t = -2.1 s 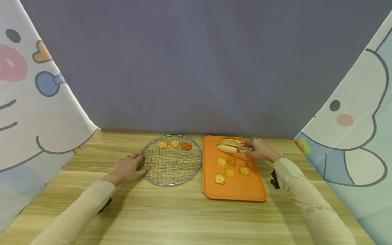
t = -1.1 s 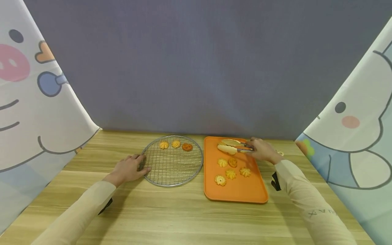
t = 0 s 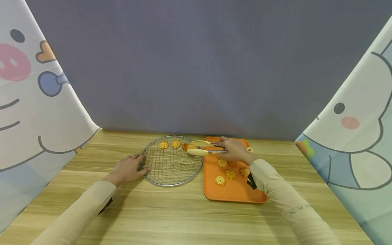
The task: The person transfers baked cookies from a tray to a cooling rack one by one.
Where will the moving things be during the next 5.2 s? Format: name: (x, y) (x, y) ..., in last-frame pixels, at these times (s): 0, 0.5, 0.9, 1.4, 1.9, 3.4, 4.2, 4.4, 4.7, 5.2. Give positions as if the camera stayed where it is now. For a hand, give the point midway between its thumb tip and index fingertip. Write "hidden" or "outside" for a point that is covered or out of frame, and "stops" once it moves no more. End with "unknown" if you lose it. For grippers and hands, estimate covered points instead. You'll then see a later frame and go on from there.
metal tongs with cream tips: (210, 148) (192, 150) (181, 152) (177, 153) (177, 152) (214, 152) (238, 160) (242, 162) stops
golden swirl cookie: (191, 148) (173, 151) (163, 153) (159, 154) stops
right hand: (216, 152) (197, 152) (186, 154) (181, 154) (182, 153) (221, 155) (246, 164) (249, 166) stops

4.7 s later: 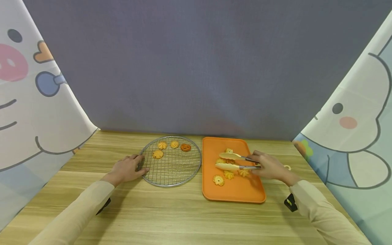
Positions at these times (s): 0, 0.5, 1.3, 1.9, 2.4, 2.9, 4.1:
metal tongs with cream tips: (243, 163) (243, 162) (241, 161) (241, 160) (240, 160) (239, 160) (215, 155)
pale yellow swirl cookie: (221, 162) (220, 162) (219, 162) (219, 161) (218, 161) (218, 160) (195, 156)
right hand: (250, 167) (250, 166) (248, 165) (248, 164) (247, 164) (246, 163) (221, 157)

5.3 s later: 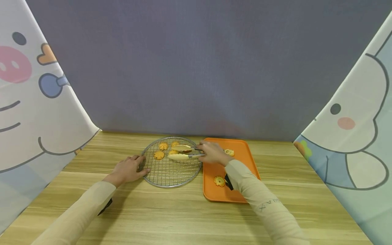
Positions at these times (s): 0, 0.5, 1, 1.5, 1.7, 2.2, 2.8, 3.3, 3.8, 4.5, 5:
metal tongs with cream tips: (191, 152) (191, 154) (191, 153) (198, 151) (203, 152) (220, 157) (234, 165) (242, 171) (244, 177) stops
right hand: (196, 155) (195, 155) (196, 154) (203, 154) (208, 154) (227, 160) (241, 168) (249, 174) (252, 179) stops

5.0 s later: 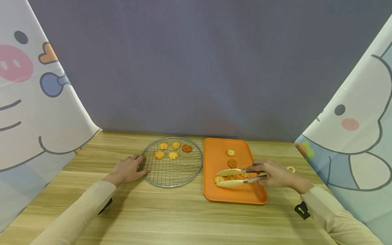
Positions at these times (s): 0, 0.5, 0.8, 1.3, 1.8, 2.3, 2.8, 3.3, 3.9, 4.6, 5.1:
metal tongs with cream tips: (245, 176) (240, 170) (233, 166) (219, 157) (209, 153) (207, 154) (207, 153) (214, 152) (234, 156) (254, 163) (256, 165)
yellow cookie with dark specks: (219, 180) (215, 174) (209, 170) (196, 160) (188, 155) stops
right hand: (253, 178) (249, 172) (241, 168) (225, 159) (214, 155) (211, 156) (211, 156) (219, 155) (240, 160) (261, 166) (263, 168)

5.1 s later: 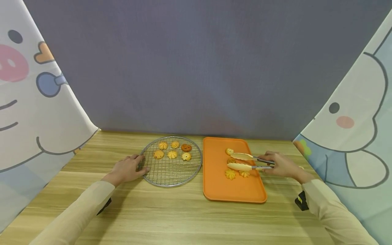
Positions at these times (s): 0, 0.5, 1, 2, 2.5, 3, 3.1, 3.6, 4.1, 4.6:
metal tongs with cream tips: (255, 163) (255, 162) (255, 161) (222, 157) (203, 159) (187, 162) (185, 162) (179, 161) (179, 161) (187, 160)
brown chocolate chip cookie: (231, 162) (231, 161) (231, 161) (200, 157) (181, 162) (165, 164) (162, 165) (158, 164) stops
right hand: (263, 166) (262, 166) (261, 164) (229, 160) (208, 162) (192, 163) (190, 164) (183, 162) (183, 162) (192, 161)

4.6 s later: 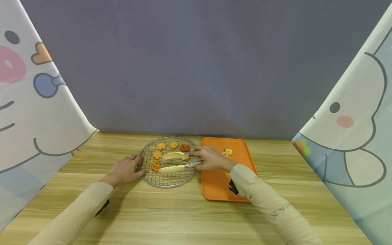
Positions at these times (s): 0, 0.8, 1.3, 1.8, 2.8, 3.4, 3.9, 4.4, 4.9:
metal tongs with cream tips: (186, 161) (214, 161) (235, 162) (249, 168) (253, 170) (253, 170) (251, 169) (239, 163) (216, 161)
yellow flower-shaped cookie: (227, 175) (227, 175) (227, 175) (227, 175) (229, 174) (229, 173) (226, 171) (214, 166) (192, 164)
right hand: (190, 162) (219, 164) (243, 165) (258, 170) (261, 173) (261, 174) (259, 172) (247, 165) (221, 163)

